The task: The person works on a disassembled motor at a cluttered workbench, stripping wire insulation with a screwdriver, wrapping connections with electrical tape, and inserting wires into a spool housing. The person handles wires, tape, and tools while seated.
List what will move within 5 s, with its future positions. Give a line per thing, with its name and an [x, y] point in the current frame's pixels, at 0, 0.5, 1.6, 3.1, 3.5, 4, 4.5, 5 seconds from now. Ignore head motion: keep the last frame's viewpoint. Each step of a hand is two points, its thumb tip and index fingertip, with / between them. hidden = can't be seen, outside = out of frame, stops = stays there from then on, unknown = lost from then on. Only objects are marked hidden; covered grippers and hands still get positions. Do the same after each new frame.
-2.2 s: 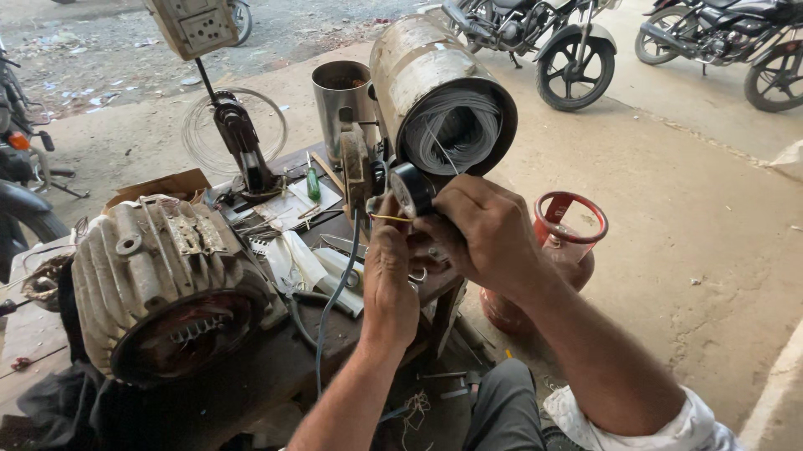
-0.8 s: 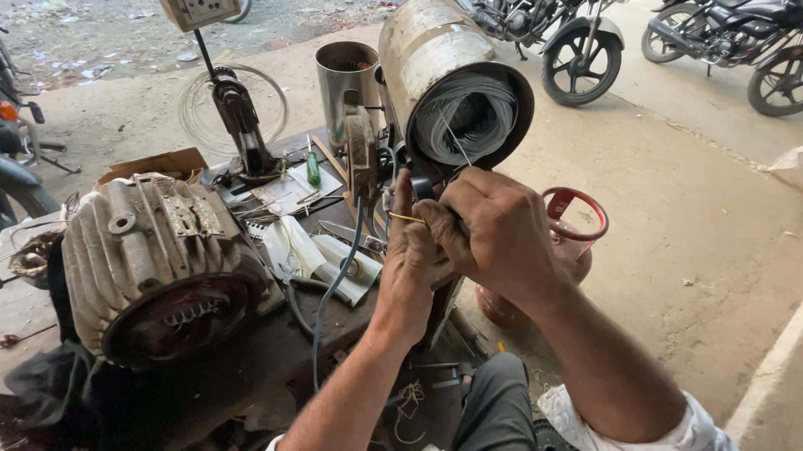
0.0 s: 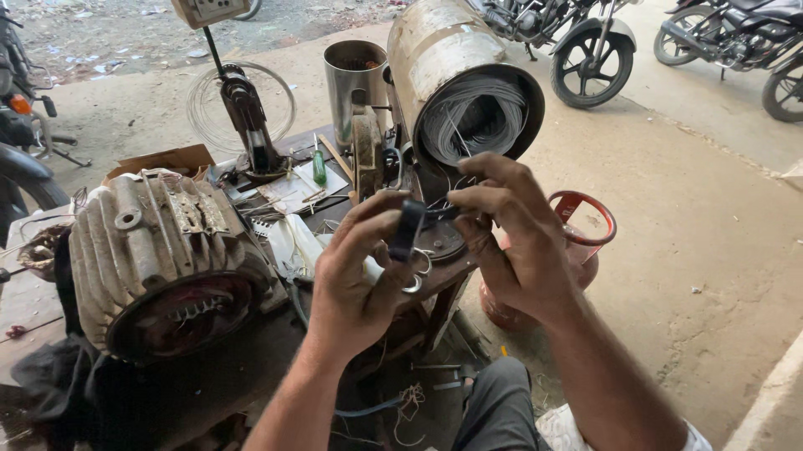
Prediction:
black electrical tape roll: [406, 231] [401, 193] [393, 241] [388, 248] [359, 203] [398, 224] [435, 244] [414, 189]
blue cable with taped wire leads: [442, 210] [416, 209] [425, 218] [407, 207] [399, 203] [413, 209] [421, 209] [434, 196]
left hand: [416, 252]/[406, 219] [387, 199]/[375, 167] [382, 252]/[399, 229] [357, 230]/[393, 197] [376, 241]/[388, 234] [391, 232]/[399, 214] [402, 219]/[403, 210] [404, 217]/[406, 208]
right hand: [461, 215]/[462, 198] [426, 196]/[414, 158] [417, 260]/[406, 238] [427, 256]/[399, 224] [380, 237]/[400, 188] [413, 222]/[397, 190] [433, 223]/[423, 217] [432, 223]/[430, 177]

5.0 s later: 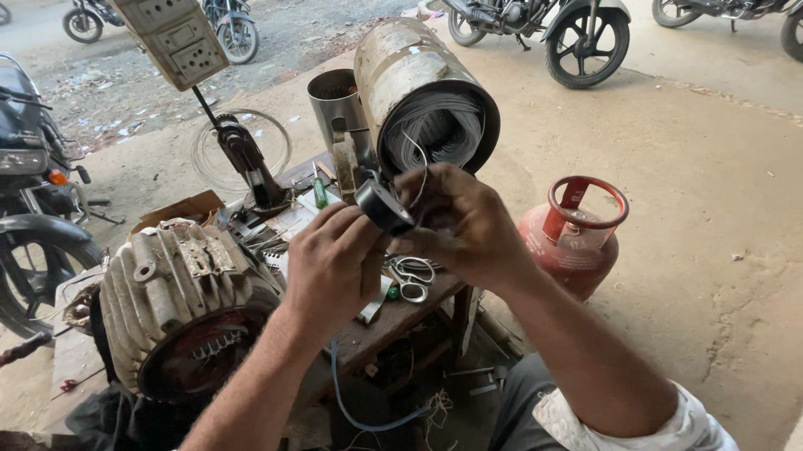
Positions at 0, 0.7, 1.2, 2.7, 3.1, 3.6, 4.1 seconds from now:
black electrical tape roll: [384, 208] [426, 246] [393, 231] [426, 224] [439, 233] [430, 232] [421, 230]
left hand: [384, 235]/[384, 226] [393, 236]/[396, 236] [385, 241]/[388, 228] [394, 236]/[394, 229] [396, 227]/[393, 225] [399, 236]/[392, 236] [398, 218]/[394, 223]
right hand: [402, 238]/[400, 194] [424, 227]/[407, 210] [423, 243]/[405, 217] [428, 191]/[404, 195] [431, 207]/[417, 202] [385, 193]/[386, 187] [417, 204]/[402, 202]

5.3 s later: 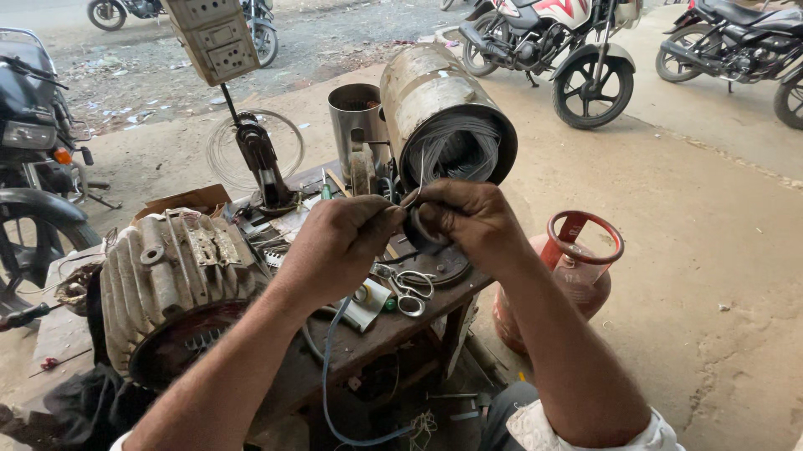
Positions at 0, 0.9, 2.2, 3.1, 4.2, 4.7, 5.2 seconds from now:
black electrical tape roll: [428, 229] [424, 225] [428, 223] [391, 189] [398, 194] [425, 223] [432, 229]
left hand: [398, 217]/[388, 232] [396, 218]/[390, 226] [399, 218]/[396, 229] [405, 220]/[393, 231] [399, 220]/[396, 209] [397, 215]/[399, 196] [394, 213]/[413, 194]
right hand: [426, 211]/[411, 206] [421, 197]/[400, 202] [427, 192]/[404, 197] [420, 203]/[409, 194] [407, 179]/[423, 186] [442, 205]/[430, 203] [437, 200]/[417, 202]

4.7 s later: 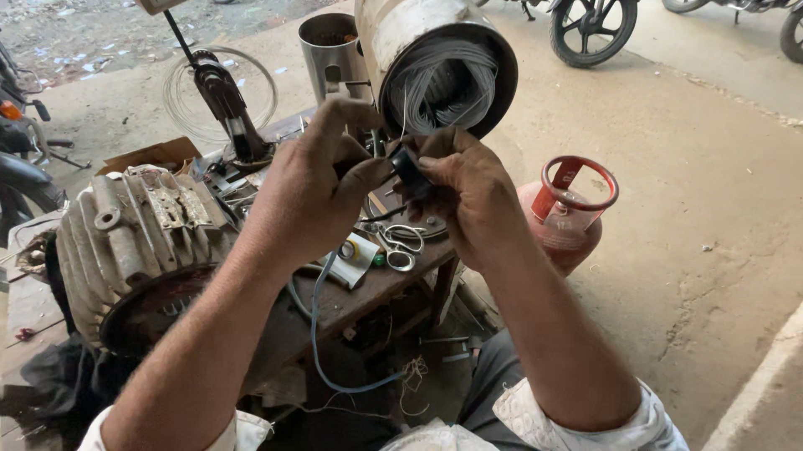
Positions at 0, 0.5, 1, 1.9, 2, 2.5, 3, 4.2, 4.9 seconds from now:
black electrical tape roll: [410, 173] [419, 180] [465, 352] [358, 271] [357, 264] [333, 281] [314, 280] stops
blue cable with taped wire leads: [394, 150] [403, 144] [381, 145] [343, 170] [343, 170] [343, 170] [343, 170] [399, 207] [424, 212]
left hand: [378, 165]/[379, 142] [375, 163]/[396, 140] [376, 150]/[385, 142] [315, 323]/[313, 299] [314, 342]/[313, 321] [324, 355]/[320, 339] [307, 365]/[299, 352] [380, 243]/[381, 215] [414, 258]/[416, 219]
right hand: [430, 152]/[416, 149] [424, 146]/[402, 150] [447, 342]/[432, 345] [347, 266]/[351, 255] [344, 258]/[347, 248] [330, 282]/[327, 267] [352, 274]/[349, 254] [422, 207]/[422, 179] [415, 176]/[425, 198]

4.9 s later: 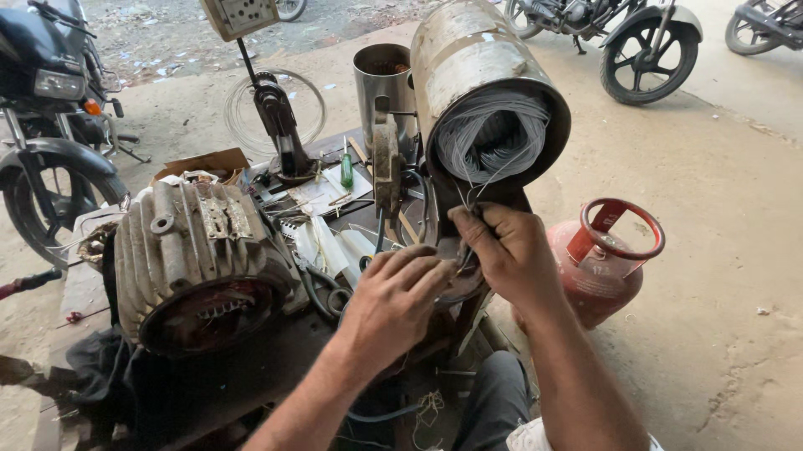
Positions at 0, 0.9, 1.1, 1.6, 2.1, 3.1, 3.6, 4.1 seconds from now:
blue cable with taped wire leads: [460, 257] [442, 201] [447, 204] [460, 210] [444, 215] [443, 190] [465, 185] [439, 204]
left hand: [443, 296]/[449, 257] [407, 180]/[427, 171] [411, 186]/[429, 179] [405, 203]/[436, 192] [391, 210]/[416, 198] [392, 157]/[420, 150] [436, 140]/[451, 118] [418, 143]/[448, 121]
right hand: [454, 215]/[461, 236] [451, 213]/[459, 186] [456, 207]/[462, 187] [465, 213]/[477, 191] [444, 231]/[465, 179] [453, 199]/[464, 182] [428, 242]/[474, 167] [425, 177]/[464, 144]

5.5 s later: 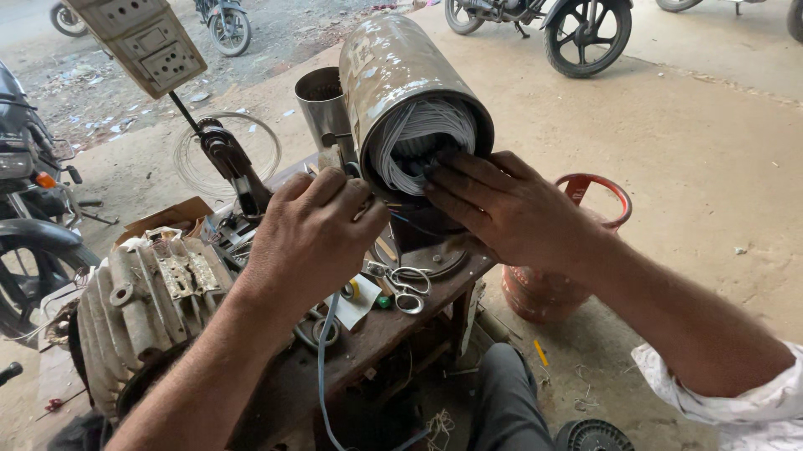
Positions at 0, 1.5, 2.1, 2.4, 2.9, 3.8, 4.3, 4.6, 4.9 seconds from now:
blue cable with taped wire leads: [408, 208] [410, 208] [427, 180] [433, 174] [452, 188] [446, 191] stops
left hand: [362, 217]/[374, 210] [383, 214]/[385, 199] [410, 211]/[433, 157] [414, 209]/[436, 157] [415, 217]/[430, 174] [414, 207]/[427, 172] [411, 205]/[421, 177] stops
right hand: [452, 246]/[428, 187] [445, 227]/[429, 187] [437, 208]/[433, 184] [445, 222]/[438, 190] [477, 210]/[483, 188] [451, 225]/[455, 193] [451, 228]/[458, 189] [443, 241]/[453, 189] [450, 216]/[450, 194]

